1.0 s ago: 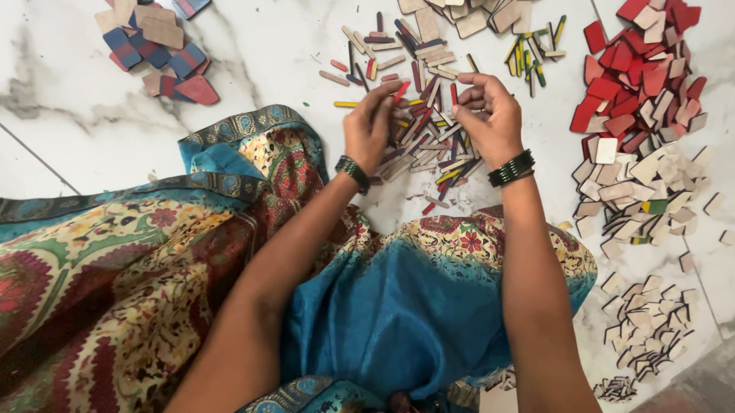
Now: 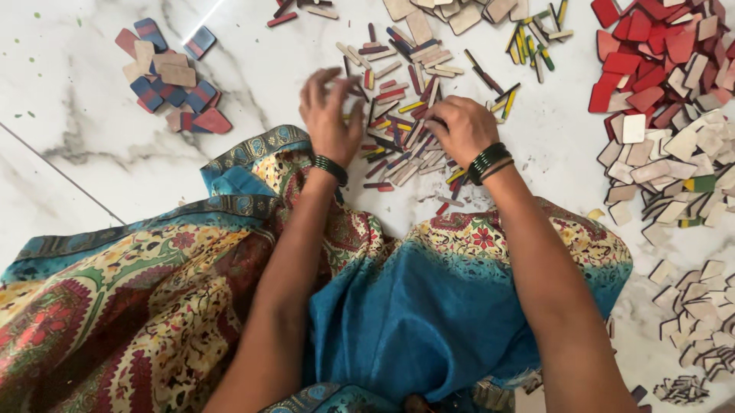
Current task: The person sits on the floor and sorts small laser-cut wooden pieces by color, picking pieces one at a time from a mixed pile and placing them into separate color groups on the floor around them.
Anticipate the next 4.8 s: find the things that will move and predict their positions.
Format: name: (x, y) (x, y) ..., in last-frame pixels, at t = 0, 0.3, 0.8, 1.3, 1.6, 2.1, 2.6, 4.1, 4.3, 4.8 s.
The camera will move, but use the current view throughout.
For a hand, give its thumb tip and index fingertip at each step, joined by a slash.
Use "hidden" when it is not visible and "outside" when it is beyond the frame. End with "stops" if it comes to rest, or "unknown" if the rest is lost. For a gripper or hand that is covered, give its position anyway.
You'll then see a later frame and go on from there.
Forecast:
bunch of dark red wooden sticks: hidden hidden hidden (419, 116) (429, 112) (434, 119) (438, 127) (455, 108) (458, 93) (474, 62)
left hand: (362, 103)/(358, 80) (392, 137)/(393, 115) (391, 136)/(393, 118) (394, 128)/(386, 118) (392, 122)/(385, 114) (381, 106)/(378, 97) (389, 117)/(383, 109) (384, 104)/(384, 92) (379, 102)/(383, 88) (441, 80)/(440, 77)
right hand: (429, 121)/(432, 117) (433, 116)/(436, 110) (428, 130)/(426, 123) (436, 112)/(433, 109) (447, 106)/(440, 104) (427, 134)/(427, 130) (430, 127)/(434, 126) (438, 119)/(442, 103) (452, 111)/(456, 94) (472, 84)/(475, 58)

